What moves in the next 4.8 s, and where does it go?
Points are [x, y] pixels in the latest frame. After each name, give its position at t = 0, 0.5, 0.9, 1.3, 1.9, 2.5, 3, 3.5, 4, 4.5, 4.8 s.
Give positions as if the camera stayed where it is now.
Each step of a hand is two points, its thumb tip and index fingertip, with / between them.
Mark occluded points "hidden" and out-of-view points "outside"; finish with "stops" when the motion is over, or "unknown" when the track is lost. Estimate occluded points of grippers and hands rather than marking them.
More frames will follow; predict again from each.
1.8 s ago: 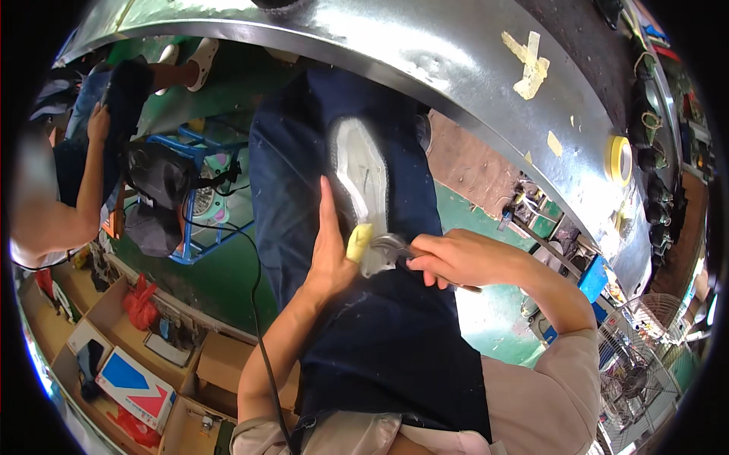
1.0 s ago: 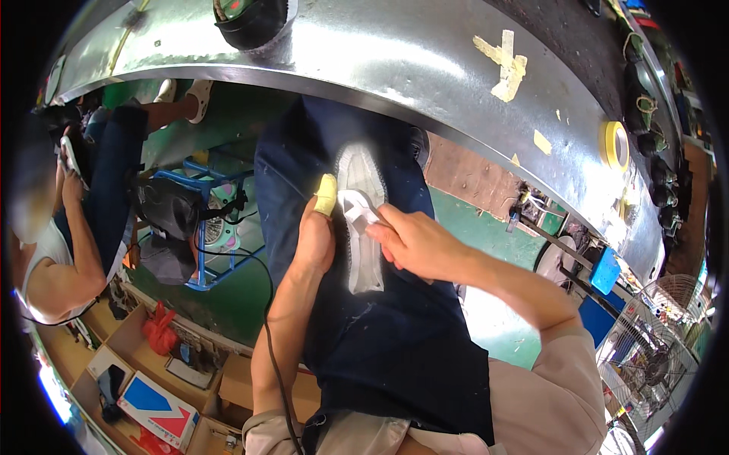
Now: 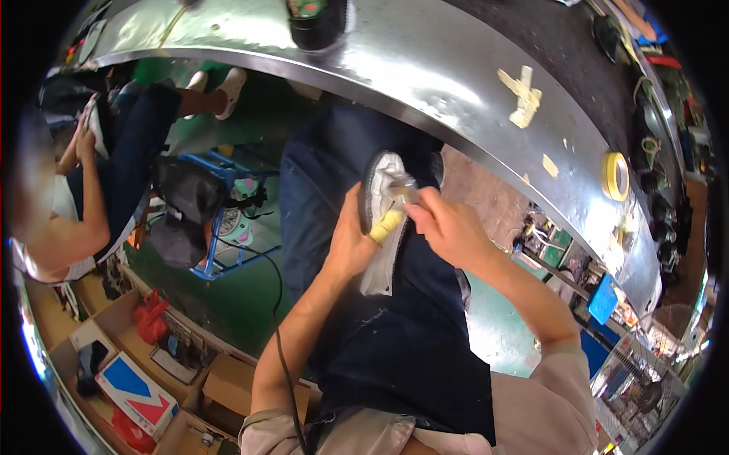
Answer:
metal lasting pliers: [408, 196] [431, 219] [540, 167] [606, 134] [392, 281] [378, 298] [462, 207] [408, 148] [397, 134] [404, 183] [393, 186]
black leather shoe on green last: [384, 222] [375, 215] [566, 107] [629, 84] [619, 89] stops
black leather shoe on green last: [319, 20] [319, 20] [319, 20] outside [395, 214] [371, 222] [382, 213] [369, 210] [365, 208] [373, 211] [372, 215]
left hand: [389, 213]/[367, 183] [356, 204]/[355, 187] [335, 102]/[321, 70] [336, 36]/[282, 15] [382, 300]/[343, 245] [353, 227]/[352, 208] [320, 196]/[341, 185] [337, 191]/[342, 142] [346, 180]/[344, 142] [366, 174]/[364, 150] [359, 173]/[362, 151]
right hand: [410, 212]/[422, 208] [421, 252]/[428, 227] [530, 207]/[495, 163] [612, 100]/[614, 105] [405, 272]/[389, 250] [402, 297]/[402, 288] [446, 224]/[437, 219] [387, 172]/[408, 152] [387, 155]/[397, 145] [406, 187]/[382, 203] [385, 207]/[397, 212]

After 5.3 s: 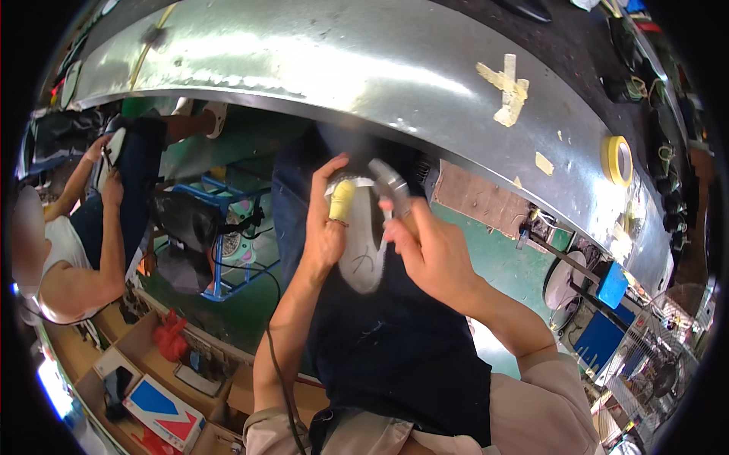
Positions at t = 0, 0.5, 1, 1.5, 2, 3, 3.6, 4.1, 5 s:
metal lasting pliers: [394, 191] [363, 255] [367, 264] [357, 270] [378, 276] [390, 232] [447, 272] [402, 245] [386, 249]
black leather shoe on green last: [361, 231] [366, 232] [364, 237] [356, 233] [361, 227] [372, 236] [390, 244] [369, 235] [377, 237]
left hand: [344, 196]/[346, 162] [345, 206]/[342, 169] [347, 202]/[339, 164] [326, 246]/[361, 236] [350, 245]/[361, 238] [351, 228]/[332, 191] [357, 271]/[339, 215] [334, 217]/[349, 198] [340, 226]/[340, 197]
right hand: [388, 225]/[393, 211] [387, 258]/[383, 246] [391, 263]/[391, 259] [368, 287]/[388, 276] [390, 289]/[406, 277] [385, 244]/[394, 244] [421, 225]/[411, 233] [408, 264]/[417, 259] [394, 262]/[402, 251]

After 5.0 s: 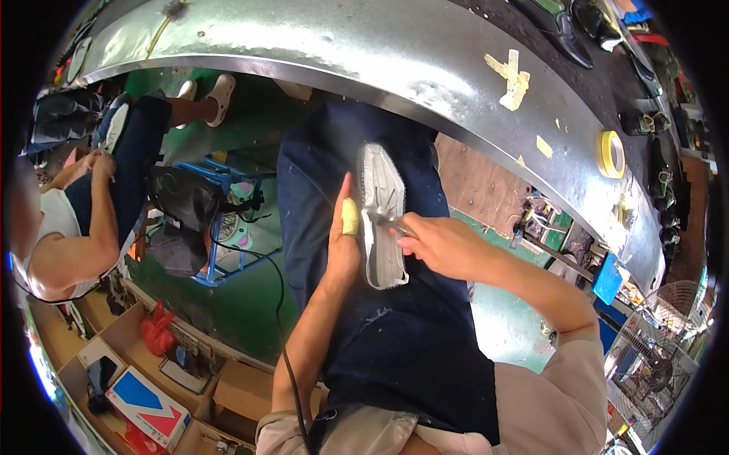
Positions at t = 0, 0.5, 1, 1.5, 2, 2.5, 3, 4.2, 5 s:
metal lasting pliers: [394, 225] [379, 215] [382, 214] [402, 267] [376, 222] [383, 202] [414, 212] [459, 71] [459, 71]
black leather shoe on green last: [383, 216] [379, 214] [365, 205] [377, 213] [379, 203] [380, 212] [370, 213] [387, 155] outside
left hand: [348, 202]/[347, 176] [345, 207]/[337, 179] [352, 211]/[332, 183] [377, 233]/[335, 193] [399, 255]/[337, 189] [348, 186]/[365, 174] [357, 190]/[348, 172] [345, 185]/[313, 151] [416, 32]/[402, 11]
right hand: [402, 237]/[409, 229] [397, 227]/[407, 221] [381, 221]/[395, 224] [412, 277]/[425, 277] [393, 239]/[403, 230] [389, 216]/[403, 223] [412, 218]/[399, 224] [406, 267]/[390, 198] outside

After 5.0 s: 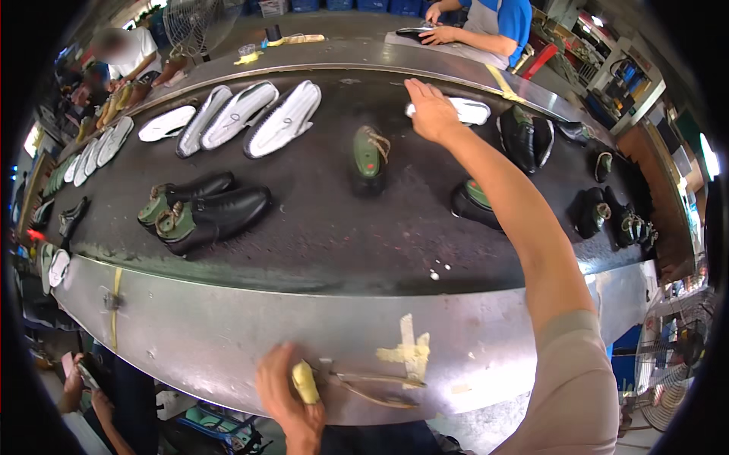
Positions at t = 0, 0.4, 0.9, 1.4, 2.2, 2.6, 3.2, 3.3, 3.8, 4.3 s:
metal lasting pliers: [359, 383] [359, 383] [359, 383] [359, 383] [359, 383] [361, 363] [364, 430] [368, 423] [339, 418] [364, 453]
black leather shoe on green last: [458, 110] [455, 116] [280, 341] [221, 365] [233, 353] stops
black leather shoe on green last: [517, 138] [517, 138] [517, 138] [517, 138] [423, 440] outside [326, 436] outside outside outside
left hand: [306, 366]/[286, 346] [300, 376]/[272, 352] [209, 436]/[259, 407] [286, 396]/[226, 400] outside outside [286, 440]/[317, 428] outside/[312, 447] [309, 454]/[297, 434] outside/[305, 433]
right hand: [414, 110]/[410, 84] [450, 118]/[457, 95] [454, 238]/[423, 177] [526, 175]/[535, 156] [494, 371]/[485, 354] [380, 381]/[385, 357] [372, 448]/[370, 440] [373, 442]/[366, 438] [334, 442]/[341, 432] outside

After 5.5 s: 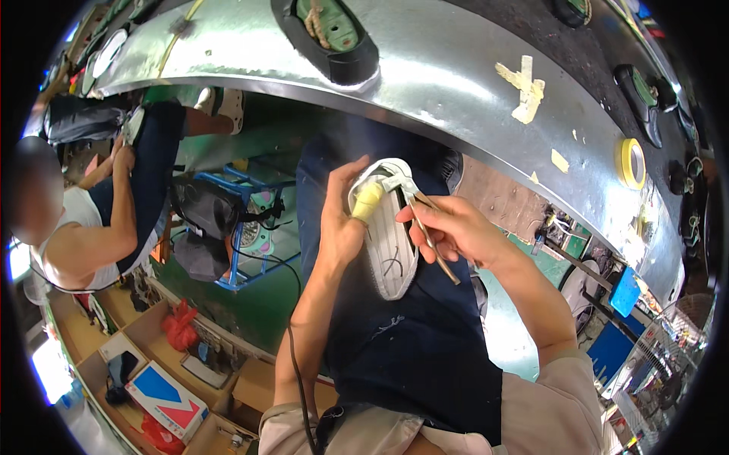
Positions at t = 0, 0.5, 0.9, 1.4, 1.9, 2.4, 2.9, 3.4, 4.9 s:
metal lasting pliers: [410, 199] [410, 201] [416, 203] [400, 188] [403, 261] [408, 267] [413, 236] [418, 213] [414, 242]
black leather shoe on green last: [387, 230] [385, 234] [391, 239] [394, 238] [404, 231] [393, 227] [399, 232] [391, 234] [402, 222]
left hand: [370, 199]/[366, 164] [364, 197]/[360, 151] [376, 187]/[378, 170] [377, 196]/[380, 173] [372, 199]/[378, 164] [382, 254]/[384, 235] [380, 230]/[363, 187] [402, 240]/[354, 182] [362, 203]/[377, 188]
right hand: [418, 208]/[405, 220] [416, 232]/[426, 231] [426, 234]/[435, 230] [410, 209]/[424, 206] [440, 265]/[442, 258] [419, 275]/[432, 268] [417, 255]/[432, 247] [414, 234]/[433, 226] [426, 258]/[419, 255]

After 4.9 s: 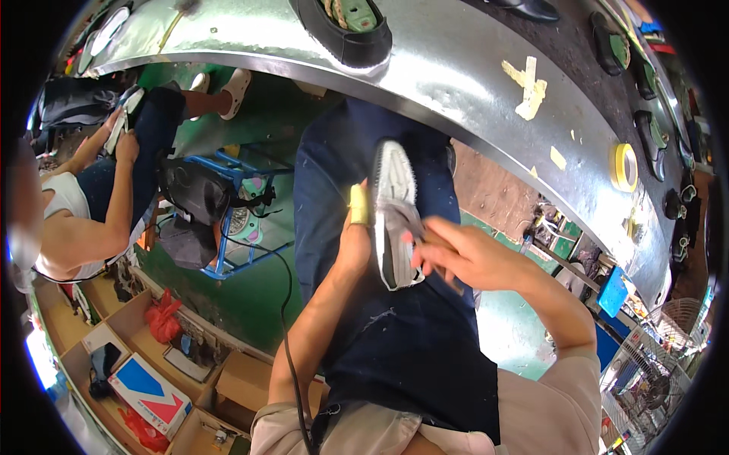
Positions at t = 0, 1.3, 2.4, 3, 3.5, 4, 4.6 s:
metal lasting pliers: [415, 230] [378, 230] [395, 213] [389, 189] [461, 305] [646, 113] outside
black leather shoe on green last: [395, 214] [366, 216] [383, 215] [388, 218] [403, 221] [624, 96] [639, 63]
left hand: [356, 193]/[370, 180] [350, 225]/[342, 197] [347, 196]/[361, 174] [397, 207]/[376, 178] [322, 189]/[399, 161] [345, 194]/[339, 168] [345, 176]/[346, 165]
right hand: [423, 249]/[415, 246] [389, 250]/[399, 237] [400, 214]/[410, 232] [403, 208]/[414, 195] [452, 280]/[428, 260] [625, 99]/[636, 117] outside

